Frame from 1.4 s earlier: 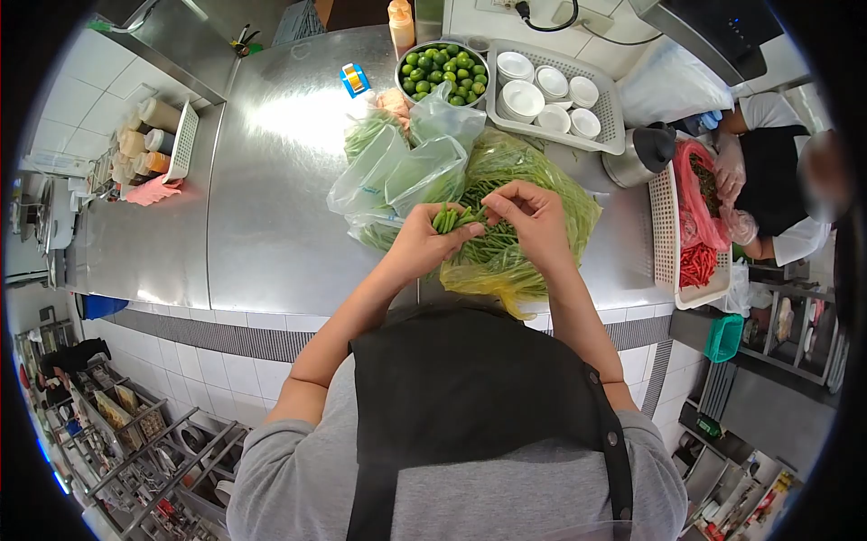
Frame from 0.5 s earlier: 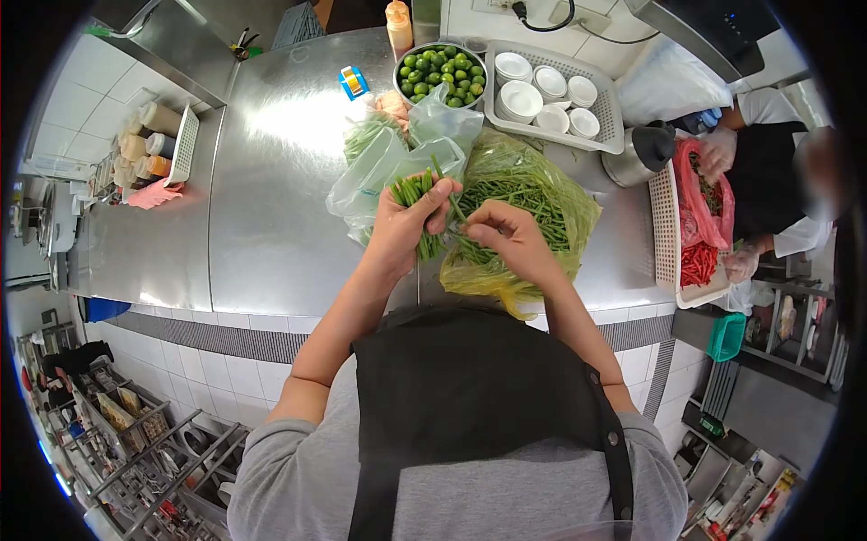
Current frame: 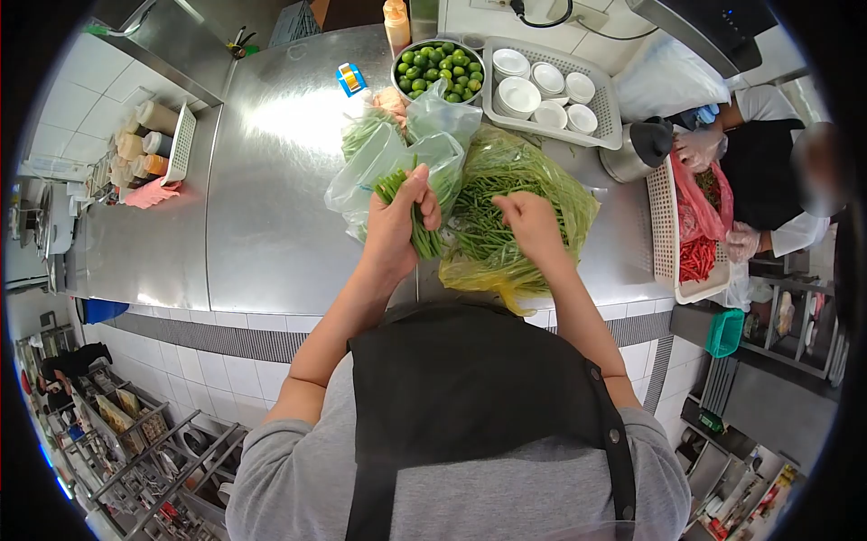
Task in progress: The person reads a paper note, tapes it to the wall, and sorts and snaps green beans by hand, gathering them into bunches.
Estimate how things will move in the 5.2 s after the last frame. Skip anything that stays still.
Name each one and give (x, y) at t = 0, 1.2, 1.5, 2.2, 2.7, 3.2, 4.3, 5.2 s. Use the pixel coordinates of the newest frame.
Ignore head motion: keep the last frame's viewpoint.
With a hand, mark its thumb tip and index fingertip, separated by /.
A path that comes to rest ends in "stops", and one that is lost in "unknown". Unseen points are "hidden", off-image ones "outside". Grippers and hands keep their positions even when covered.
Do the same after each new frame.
bunch of green beans: (408, 211) (439, 209) (418, 205) (418, 209) (423, 216) (456, 213) (408, 202) (429, 216)
left hand: (420, 173)/(427, 184) (477, 216)/(469, 212) (446, 173)/(442, 173) (444, 178)/(444, 176) (443, 180)/(458, 180) (484, 221)/(473, 219) (429, 168)/(436, 173) (459, 188)/(465, 196)
right hand: (497, 208)/(504, 217) (504, 183)/(519, 188) (486, 213)/(492, 209) (498, 198)/(505, 209) (497, 243)/(498, 239) (488, 202)/(490, 190) (472, 216)/(470, 206) (480, 225)/(476, 213)

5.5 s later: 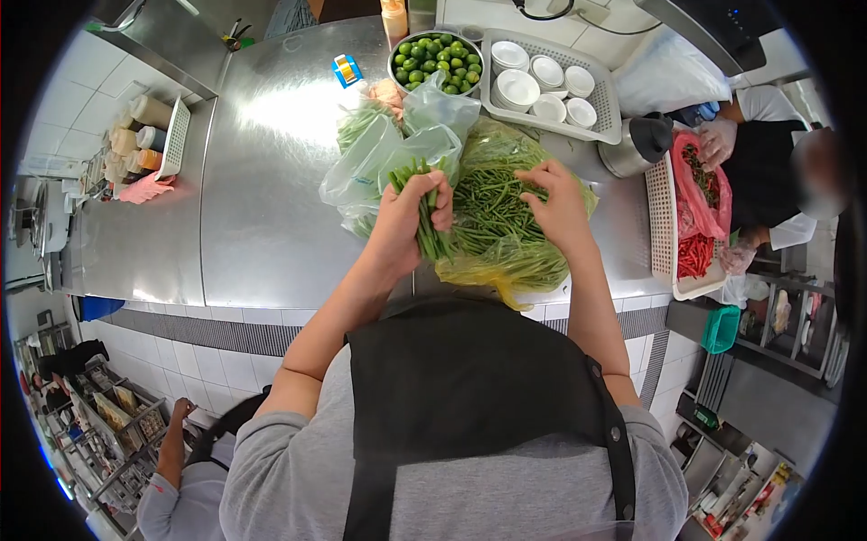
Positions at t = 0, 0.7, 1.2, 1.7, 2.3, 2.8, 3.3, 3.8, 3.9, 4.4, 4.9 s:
bunch of green beans: (420, 208) (412, 216) (448, 208) (432, 197) (411, 192) (409, 199) (410, 209) (452, 207) (455, 207) (407, 194) (408, 197)
left hand: (439, 175)/(449, 180) (430, 180)/(441, 187) (479, 211)/(481, 209) (469, 194)/(470, 192) (427, 158)/(434, 152) (418, 161)/(430, 157) (443, 186)/(446, 189) (478, 212)/(472, 213) (482, 212)/(475, 217) (427, 159)/(439, 169) (405, 152)/(416, 169)
right hand: (520, 198)/(516, 182) (472, 220)/(469, 213) (486, 195)/(488, 190) (537, 170)/(538, 174) (468, 213)/(473, 210) (493, 201)/(485, 191) (467, 214)/(471, 209) (487, 180)/(486, 181) (489, 177)/(492, 176) (473, 208)/(473, 206) (499, 204)/(494, 192)

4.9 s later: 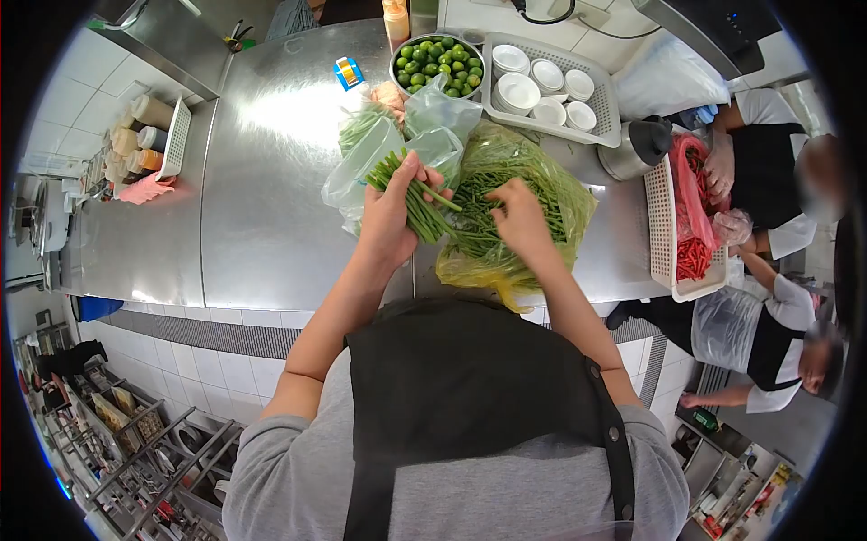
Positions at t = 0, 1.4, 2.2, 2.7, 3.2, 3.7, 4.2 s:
bunch of green beans: (410, 199) (419, 203) (402, 197) (439, 195) (453, 205) (423, 200) (409, 199)
left hand: (407, 154)/(418, 171) (447, 178)/(452, 185) (410, 159)/(420, 165) (479, 205)/(469, 201) (486, 218)/(473, 219) (448, 174)/(446, 181) (418, 162)/(425, 174)
right hand: (499, 206)/(495, 195) (485, 211)/(481, 203) (475, 236)/(475, 231) (489, 212)/(487, 205) (498, 184)/(500, 183) (489, 202)/(493, 203) (511, 193)/(513, 184)

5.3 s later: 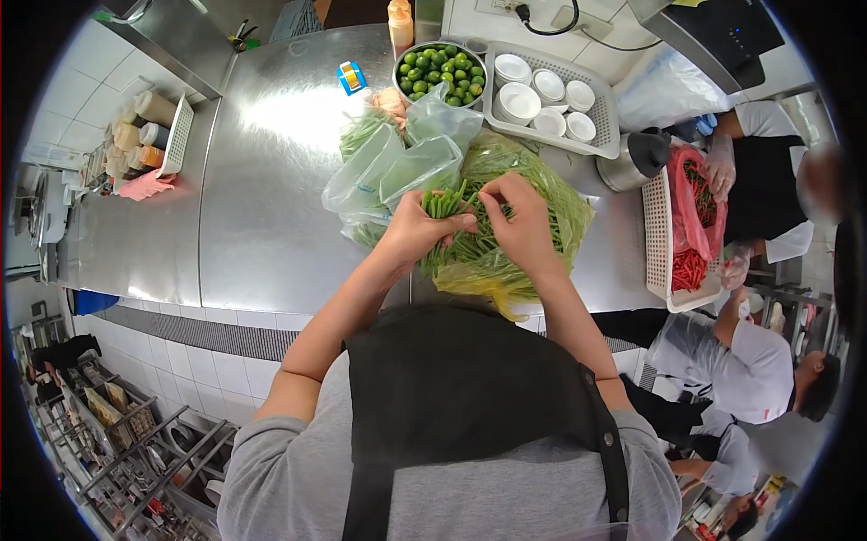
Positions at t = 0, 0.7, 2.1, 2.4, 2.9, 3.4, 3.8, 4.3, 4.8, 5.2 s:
bunch of green beans: (442, 210) (420, 200) (450, 222) (431, 213) (400, 196) (393, 197) (407, 207) (453, 220) (409, 202) (401, 202)
left hand: (475, 220)/(468, 214) (443, 175)/(441, 171) (476, 230)/(471, 227) (463, 207)/(465, 203) (417, 166)/(422, 160) (392, 159)/(404, 153) (441, 189)/(440, 187) (482, 229)/(480, 227) (425, 172)/(430, 163) (405, 167)/(414, 164)
right hand: (486, 193)/(489, 196) (464, 226)/(470, 221) (489, 211)/(489, 217) (498, 204)/(490, 199) (461, 229)/(454, 230) (478, 220)/(484, 219) (459, 230)/(462, 228) (487, 184)/(490, 188) (460, 236)/(464, 241) (493, 213)/(486, 208)

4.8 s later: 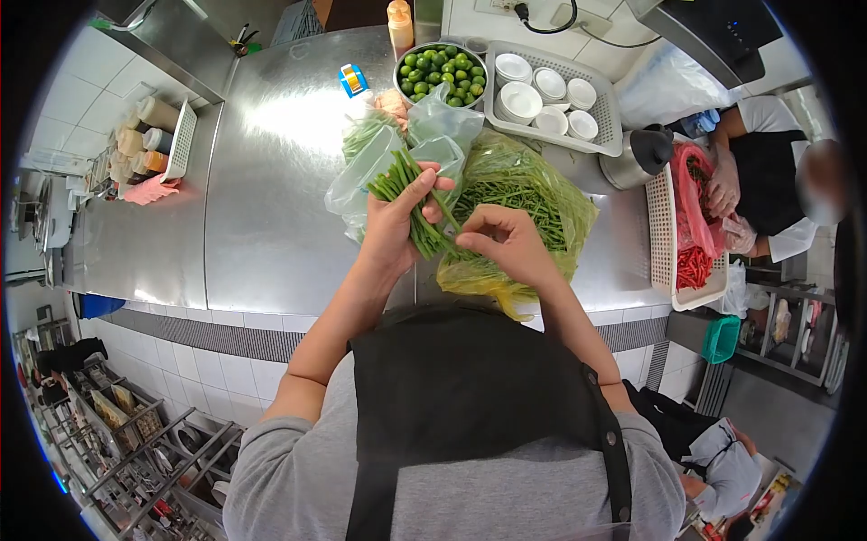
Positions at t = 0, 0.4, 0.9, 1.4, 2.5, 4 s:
bunch of green beans: (410, 203) (403, 203) (406, 209) (452, 217) (389, 207) (420, 216)
left hand: (426, 173)/(431, 164) (406, 168)/(416, 166) (430, 183)/(434, 185) (479, 228)/(470, 225) (409, 177)/(410, 186) (382, 223)/(379, 222)
right hand: (462, 237)/(466, 241) (495, 213)/(488, 208) (464, 237)/(466, 232) (499, 200)/(499, 199) (501, 204)/(506, 186) (409, 223)/(418, 209)

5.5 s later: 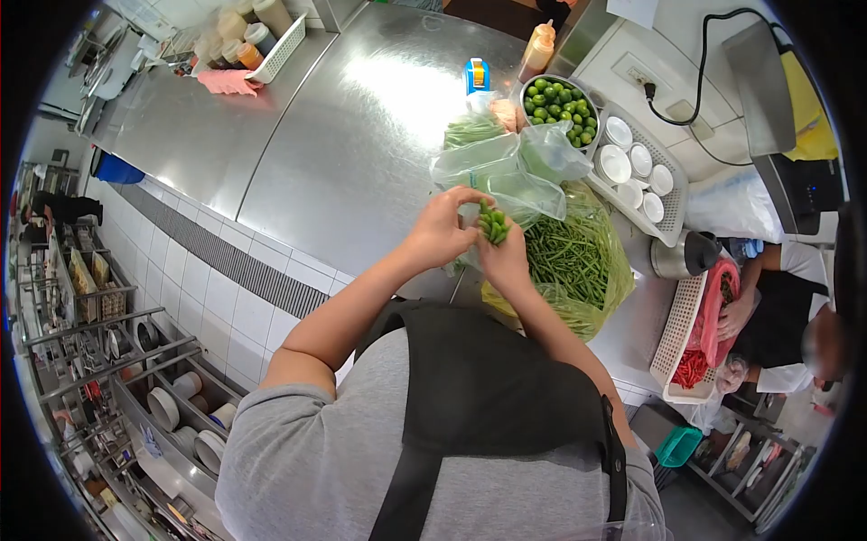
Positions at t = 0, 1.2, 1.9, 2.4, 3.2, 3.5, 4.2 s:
bunch of green beans: (493, 225) (478, 238) (506, 222) stops
clear plastic bag: (470, 189) (476, 216) (496, 194) stops
left hand: (472, 230)/(490, 207) (451, 236)/(474, 205) (487, 208)/(495, 178) (515, 302)/(519, 297) (488, 302)/(486, 297) (517, 284)/(511, 280) (554, 245)/(554, 243)
right hand: (475, 226)/(476, 220) (497, 266)/(498, 256) (565, 280)/(569, 267) (530, 325)/(539, 312) (521, 278)/(521, 270) (548, 279)/(554, 271) (562, 276)/(565, 269)

